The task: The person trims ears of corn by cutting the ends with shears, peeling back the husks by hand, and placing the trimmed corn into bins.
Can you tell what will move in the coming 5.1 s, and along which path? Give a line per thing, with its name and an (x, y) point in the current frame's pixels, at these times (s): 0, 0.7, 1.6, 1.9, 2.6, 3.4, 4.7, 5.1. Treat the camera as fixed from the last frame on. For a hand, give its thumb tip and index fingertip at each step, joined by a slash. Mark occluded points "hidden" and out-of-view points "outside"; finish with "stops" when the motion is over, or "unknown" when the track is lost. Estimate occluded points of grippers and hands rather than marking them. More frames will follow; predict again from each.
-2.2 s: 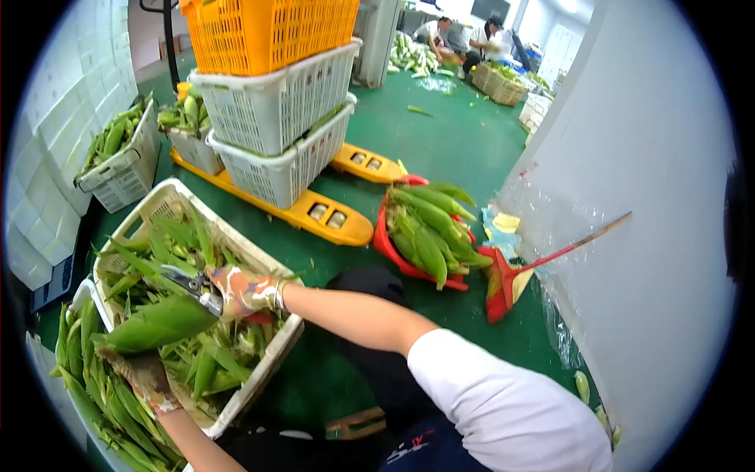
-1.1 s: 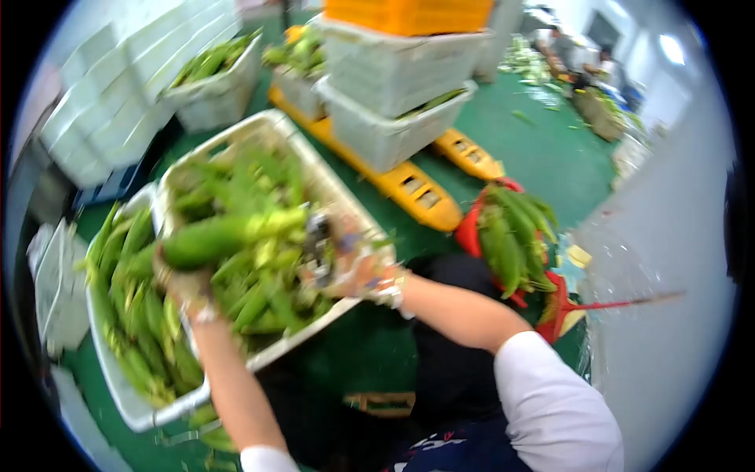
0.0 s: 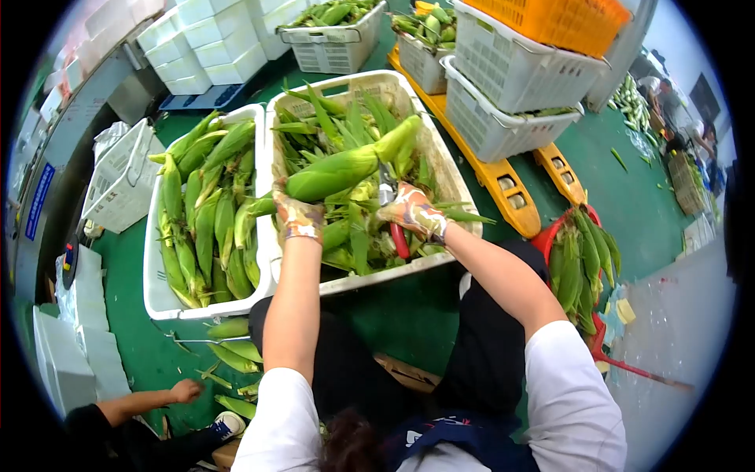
red-handled shears: (388, 201) (424, 232) (421, 159) (469, 141) (413, 236) (399, 226) (435, 201) (428, 186)
green ear of corn: (330, 175) (319, 173) (340, 150) (321, 166) (265, 409) (234, 402) stops
green ear of corn: hidden hidden hidden hidden hidden (171, 281) (355, 222) (357, 237)
left hand: (281, 178)/(295, 173) (247, 152)/(265, 148) (274, 157)/(299, 150) (245, 165)/(274, 152) (228, 390)/(223, 396) (169, 299)/(161, 306) (372, 188)/(347, 154) (381, 196)/(357, 171)
right hand: (380, 214)/(394, 207) (452, 247)/(445, 227) (404, 169)/(419, 155) (450, 141)/(456, 136) (405, 259)/(418, 212) (388, 253)/(396, 204) (429, 229)/(436, 187) (429, 213)/(429, 189)

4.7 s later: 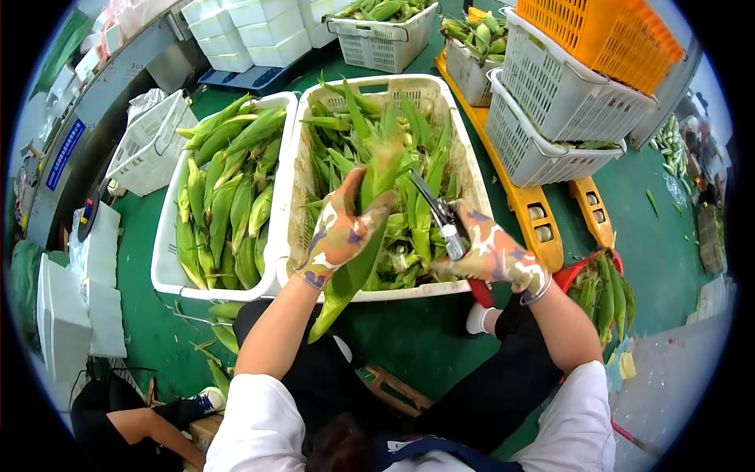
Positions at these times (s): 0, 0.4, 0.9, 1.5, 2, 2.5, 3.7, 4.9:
red-handled shears: (451, 236) (446, 217) (389, 264) (374, 232) (364, 204) (364, 213) (419, 242) (351, 203)
green ear of corn: (360, 245) (361, 260) (296, 180) (300, 178) (306, 168) (298, 201) (247, 386) hidden
left hand: (383, 212)/(363, 169) (393, 221)/(373, 187) (222, 169)/(241, 159) (227, 180)/(241, 171) (234, 180)/(244, 176) (224, 177)/(235, 167) (208, 374)/(206, 381) (218, 218)/(207, 188)
right hand: (438, 267)/(456, 219) (442, 248)/(447, 220) (377, 288)/(393, 270) (357, 248)/(373, 237) (357, 223)/(369, 210) (377, 229)/(390, 203) (406, 259)/(420, 230) (369, 237)/(376, 187)

